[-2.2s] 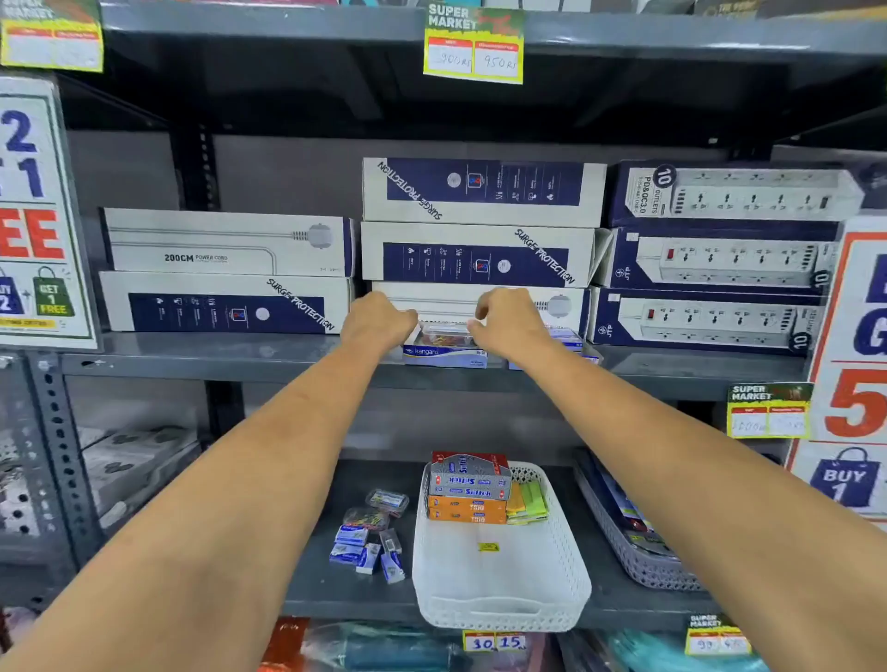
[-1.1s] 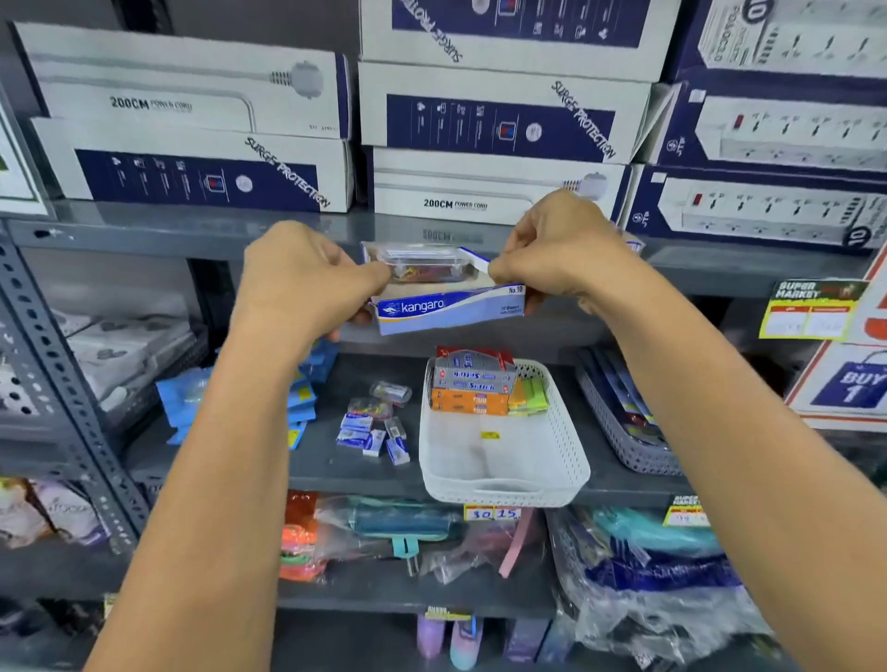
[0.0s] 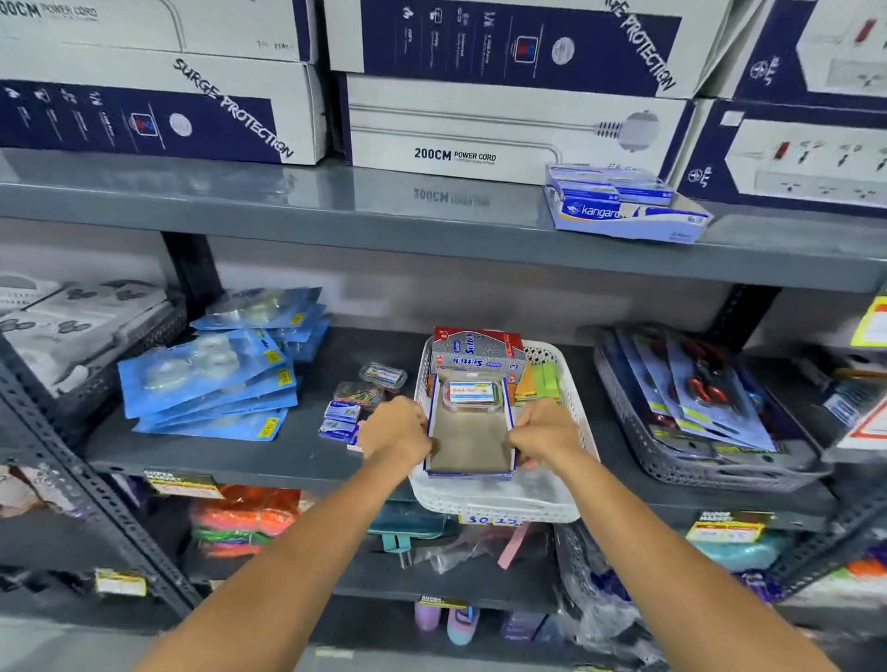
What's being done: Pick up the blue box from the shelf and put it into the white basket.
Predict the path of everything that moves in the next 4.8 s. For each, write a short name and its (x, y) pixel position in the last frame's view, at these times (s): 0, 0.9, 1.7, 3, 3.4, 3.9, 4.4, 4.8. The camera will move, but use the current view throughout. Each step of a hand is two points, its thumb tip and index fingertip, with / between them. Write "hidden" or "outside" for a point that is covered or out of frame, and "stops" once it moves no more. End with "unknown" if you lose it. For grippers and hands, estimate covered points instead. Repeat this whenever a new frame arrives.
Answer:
shallow blue Kangaro cardboard tray: (470, 427) (461, 455) stops
blue Kangaro carton of staple boxes: (624, 204) (624, 204) (624, 204) (639, 233) (644, 291) (578, 388) (551, 430) (538, 446)
left hand: (446, 446)/(429, 434) (399, 444)/(407, 427) (487, 307)/(471, 327) (575, 207)/(576, 219) (569, 268)/(580, 272) (535, 415)/(528, 387) (521, 456)/(509, 422) (499, 467)/(502, 438)
right hand: (510, 452)/(511, 445) (486, 476)/(495, 462) (674, 303)/(672, 333) (715, 222)/(707, 229) (742, 284)/(730, 290) (650, 400)/(635, 378) (594, 442)/(586, 426) (590, 465)/(580, 455)

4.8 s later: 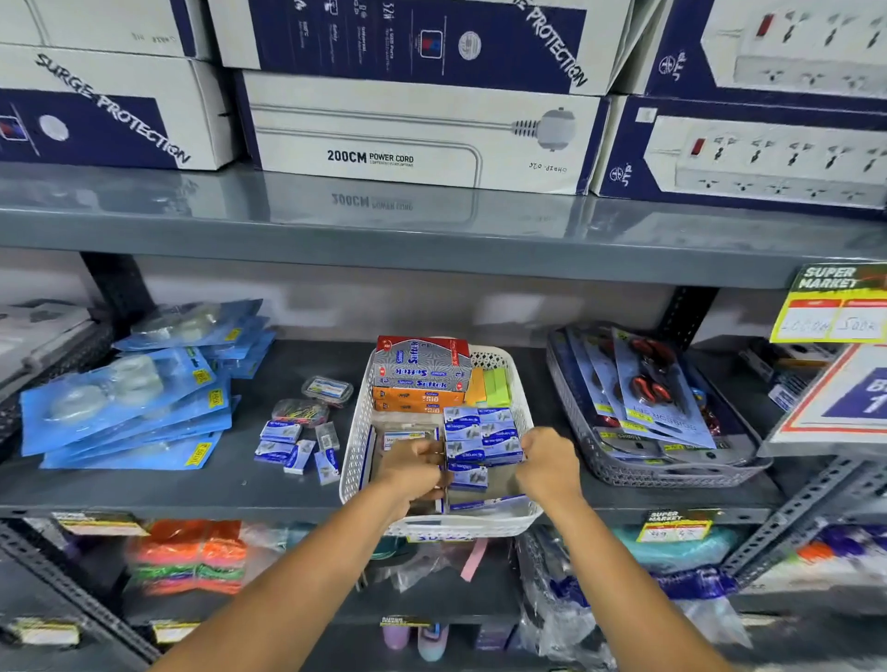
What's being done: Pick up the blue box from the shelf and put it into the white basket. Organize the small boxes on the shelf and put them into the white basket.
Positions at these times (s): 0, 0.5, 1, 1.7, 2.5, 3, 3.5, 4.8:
pair of small blue staple boxes: (313, 461) (313, 461) (313, 461) (313, 461) (313, 461) (313, 461) (313, 461) (292, 462)
left hand: (440, 483)/(445, 451) (437, 488)/(444, 474) (459, 487)/(453, 465) (378, 292)/(359, 300) (261, 234)/(200, 131) (261, 398)/(238, 343) (283, 459)/(245, 433) (284, 495)/(241, 426)
right hand: (533, 475)/(522, 465) (527, 466)/(519, 458) (532, 475)/(521, 462) (507, 280)/(523, 305) (370, 254)/(415, 234) (323, 402)/(328, 387) (309, 454)/(321, 435) (309, 458)/(286, 457)

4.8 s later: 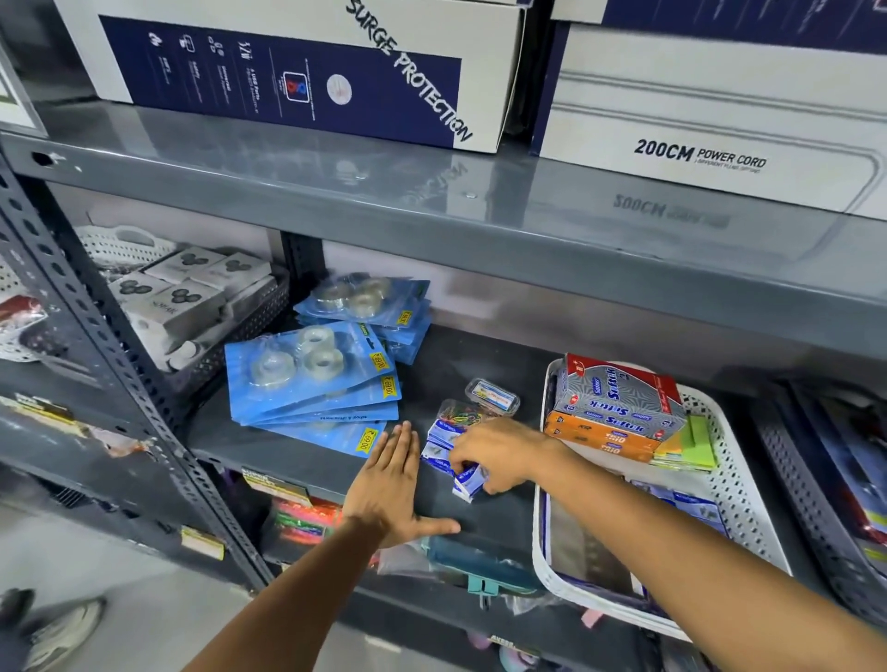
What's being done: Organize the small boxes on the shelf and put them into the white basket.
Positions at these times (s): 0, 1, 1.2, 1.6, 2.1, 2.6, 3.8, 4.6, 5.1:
pair of small blue staple boxes: (468, 481) (620, 440) (680, 491) (719, 575) (703, 576) (713, 582) stops
small blue staple box: (438, 459) (438, 459) (438, 459) (438, 459) (438, 459) (438, 459) (452, 453) (473, 457) (685, 531)
left hand: (463, 520)/(414, 423) (480, 533)/(425, 445) (478, 535)/(422, 452) (476, 531)/(422, 445) (478, 528)/(426, 433) (478, 533)/(427, 423) (464, 534)/(427, 425) (466, 533)/(426, 429) (482, 541)/(423, 441)
right hand: (486, 481)/(459, 471) (607, 465)/(610, 431) (668, 513)/(657, 463) (714, 598)/(698, 544) (715, 603)/(693, 520) (652, 525)/(651, 478) (460, 461)/(455, 447) (476, 477)/(475, 436) (689, 555)/(665, 510)

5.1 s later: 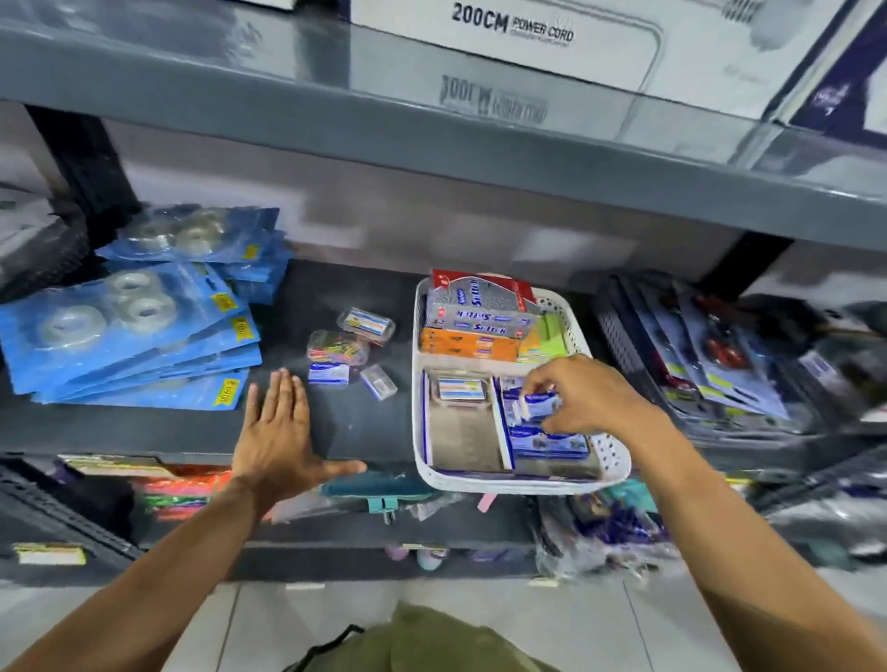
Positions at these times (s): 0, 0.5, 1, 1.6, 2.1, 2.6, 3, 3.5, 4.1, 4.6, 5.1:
small blue staple box: (538, 406) (543, 455) (539, 462) stops
pair of small blue and white staple boxes: (328, 373) (328, 373) (328, 373) (328, 373) (328, 373) (328, 373) (328, 373) (333, 370) (330, 371) (364, 348) (537, 399)
left hand: (366, 461)/(294, 380) (366, 458)/(294, 373) (367, 458)/(295, 374) (368, 458)/(295, 373) (367, 458)/(296, 372) (367, 459)/(292, 371) (367, 457)/(293, 371) (364, 458)/(294, 369) (363, 457)/(293, 370) (366, 458)/(296, 371) (436, 481)/(389, 389)
right hand: (542, 425)/(523, 393) (559, 461)/(525, 434) (550, 464)/(569, 453) (549, 454)/(548, 457) (531, 465)/(552, 456) (489, 387)/(510, 395) (349, 379)/(365, 361) (346, 362)/(337, 356) (324, 382)/(332, 362) (364, 364)/(357, 341) (534, 422)/(522, 388)

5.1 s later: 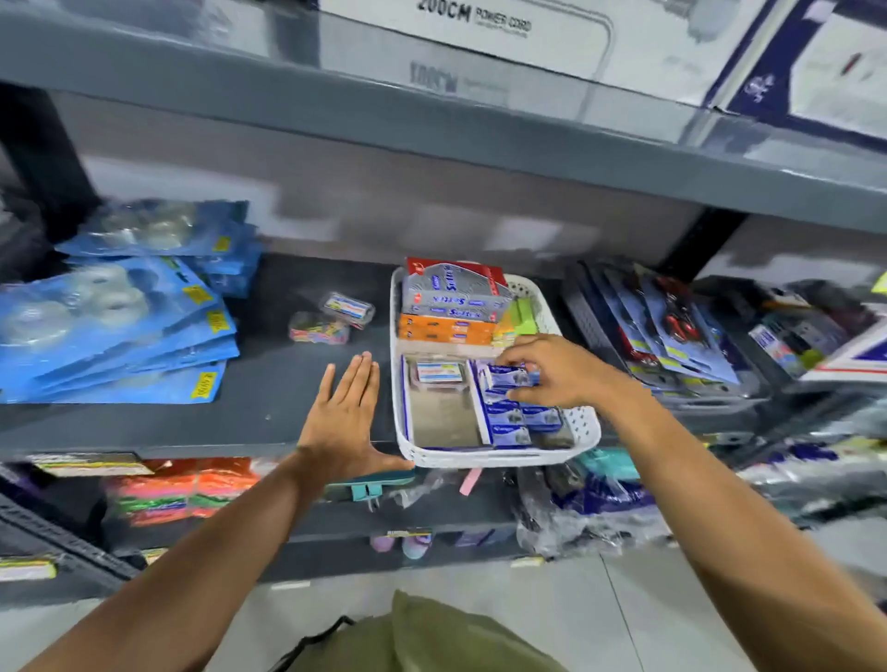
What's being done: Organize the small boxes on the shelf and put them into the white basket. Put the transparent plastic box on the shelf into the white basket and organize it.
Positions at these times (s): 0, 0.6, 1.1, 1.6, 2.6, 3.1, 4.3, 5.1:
pair of small blue and white staple boxes: (511, 377) (551, 428) (546, 432) (546, 434) hidden hidden hidden hidden
clear plastic box of colored clips: (319, 328) (319, 328) (319, 328) (319, 328) (319, 328) (325, 344) (386, 346) (441, 406)
left hand: (419, 459)/(369, 376) (420, 455)/(373, 367) (422, 454)/(374, 366) (423, 453)/(376, 365) (349, 412)/(297, 351) stops
right hand: (509, 397)/(497, 366) (572, 435)/(538, 407) (568, 435)/(550, 416) (549, 441)/(531, 412) (382, 335)/(378, 316) (332, 350)/(329, 326) (402, 327)/(398, 338) (430, 387)/(450, 390)

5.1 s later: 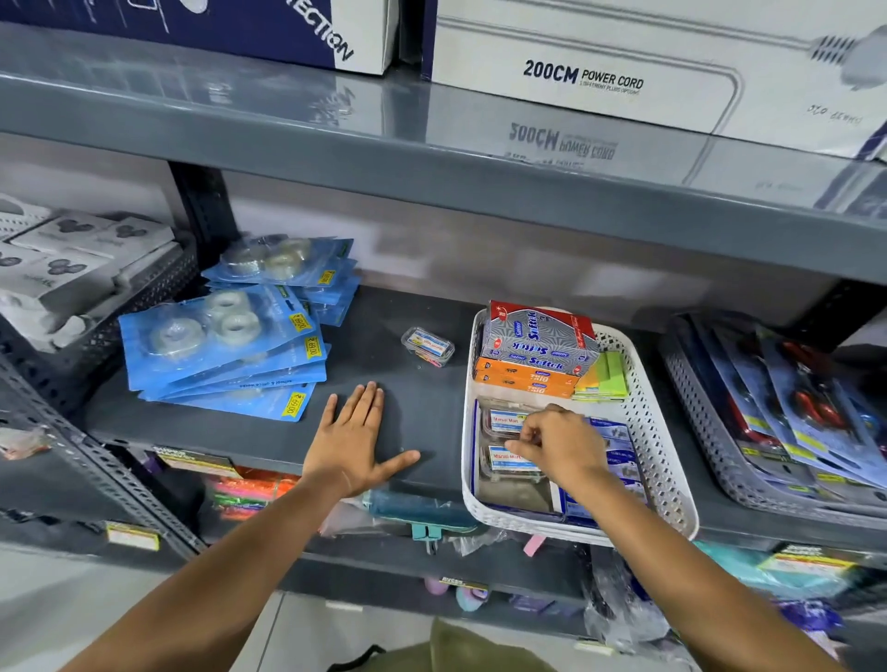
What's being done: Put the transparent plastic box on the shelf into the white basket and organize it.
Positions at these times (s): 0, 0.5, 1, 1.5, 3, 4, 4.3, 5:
clear plastic box with label: (427, 346) (427, 346) (427, 346) (411, 360) (525, 462) (512, 489) (522, 485) (507, 483)
right hand: (502, 438)/(522, 445) (498, 464)/(514, 431) (432, 369)/(440, 348) (412, 373)/(411, 344) (503, 445)/(496, 443) (517, 483)/(515, 468) (521, 466)/(517, 469) (511, 491)/(509, 475)

